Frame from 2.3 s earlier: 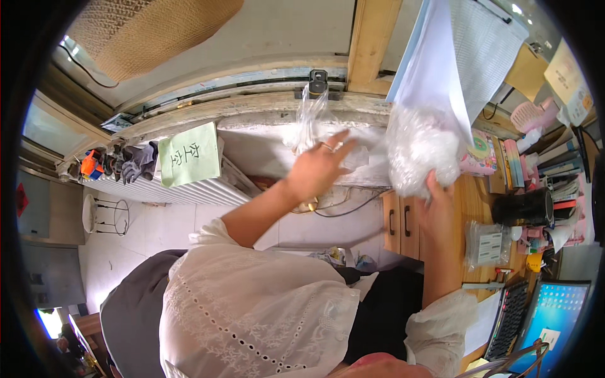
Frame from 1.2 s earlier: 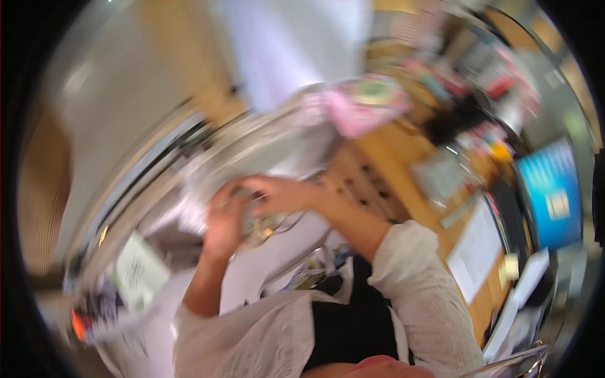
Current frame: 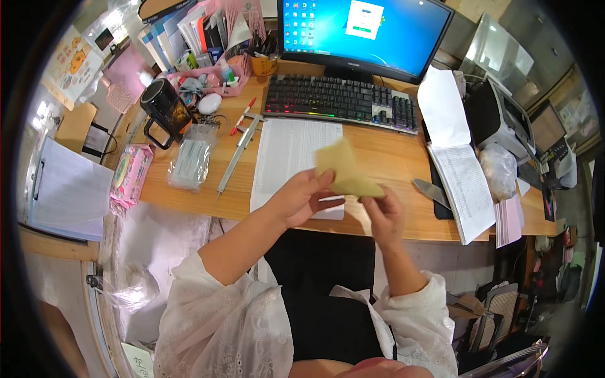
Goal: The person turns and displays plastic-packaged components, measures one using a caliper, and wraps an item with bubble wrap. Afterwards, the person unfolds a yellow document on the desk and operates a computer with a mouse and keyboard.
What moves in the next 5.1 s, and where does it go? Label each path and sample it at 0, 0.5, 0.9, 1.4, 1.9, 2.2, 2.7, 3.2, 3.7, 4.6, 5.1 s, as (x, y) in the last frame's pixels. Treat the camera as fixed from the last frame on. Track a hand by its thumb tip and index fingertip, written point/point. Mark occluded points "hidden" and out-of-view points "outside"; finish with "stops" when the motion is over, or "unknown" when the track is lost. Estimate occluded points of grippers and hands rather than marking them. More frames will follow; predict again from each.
yellow paper receipt: (344, 172) (294, 181) (345, 172) (451, 205) (422, 220) (361, 198) (292, 195) (317, 209) (276, 204) (271, 208) (271, 206)
bound stack of white papers: (460, 184) (466, 188) (469, 190) (496, 212) (526, 120) (512, 106) stops
black-handled kitchen knife: (435, 194) (435, 194) (435, 194) (435, 194) (435, 194) (435, 194) (435, 194) (446, 178) (373, 145) (471, 124) (466, 125)
left hand: (333, 175)/(343, 175) (294, 152)/(300, 158) (353, 147)/(354, 152) (481, 184)/(477, 178) (448, 206)/(442, 204) (369, 177)/(374, 176) (298, 175)/(299, 171) (327, 187)/(318, 187) (270, 182)/(269, 173) (262, 186)/(262, 185) (265, 185)/(264, 185)
right hand: (364, 198)/(361, 192) (479, 215)/(495, 218) (480, 229)/(474, 230) (482, 266)/(479, 249) (518, 148)/(520, 144) (515, 125)/(514, 126) (467, 200)/(474, 184) (452, 208)/(457, 200) (387, 185)/(397, 175) (470, 140)/(470, 136) (435, 212)/(449, 204)

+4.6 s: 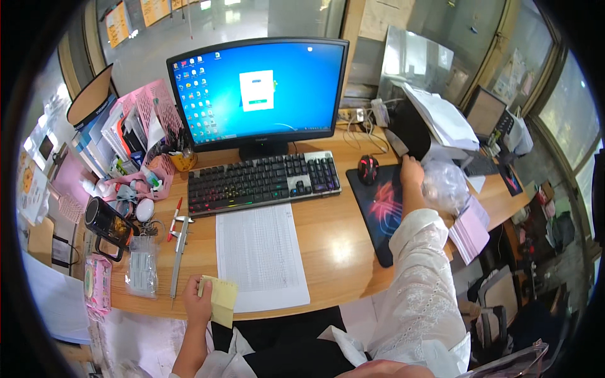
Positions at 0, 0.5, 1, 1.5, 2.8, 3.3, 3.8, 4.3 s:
yellow paper receipt: (220, 300) (219, 299) (221, 299) (218, 296) (249, 286) (243, 286) stops
black-handled kitchen knife: (400, 148) (390, 156) stops
metal caliper: (180, 251) (180, 251) (180, 251) (180, 251) (180, 251) (182, 243) (138, 160) hidden
left hand: (207, 281)/(206, 280) (208, 280)/(208, 280) (209, 280)/(208, 278) (204, 277)/(204, 275) (245, 268)/(241, 256) (185, 264)/(176, 259) (125, 173)/(129, 164) (141, 157)/(141, 155)
right hand: (405, 163)/(404, 158) (383, 255)/(395, 242) (374, 247)/(383, 246) (435, 265)/(437, 267) (459, 241)/(463, 240) (302, 285)/(296, 277) (340, 268)/(336, 264) (340, 268)/(336, 264)

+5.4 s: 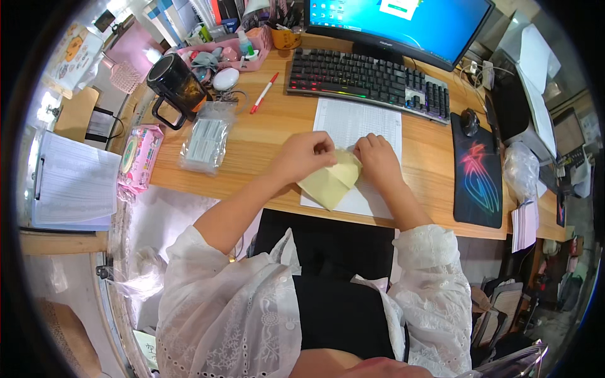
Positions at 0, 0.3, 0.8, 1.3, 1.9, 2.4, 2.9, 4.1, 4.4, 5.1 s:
yellow paper receipt: (332, 179) (321, 132) (386, 163) (384, 153) (348, 168) stops
left hand: (334, 165)/(327, 160) (316, 117)/(305, 120) (345, 100)/(353, 115) (301, 86)/(328, 101) (313, 146)/(316, 130) (282, 85)/(280, 82) (274, 82)/(275, 80) (276, 82)/(278, 79) stops
right hand: (357, 153)/(361, 149) (423, 273)/(421, 268) (427, 200)/(401, 164) (446, 189)/(432, 165) (452, 160)/(451, 155) (464, 123)/(476, 115) (464, 136)/(471, 124) (465, 132)/(472, 122) (465, 132)/(472, 122) (463, 131)/(468, 117)

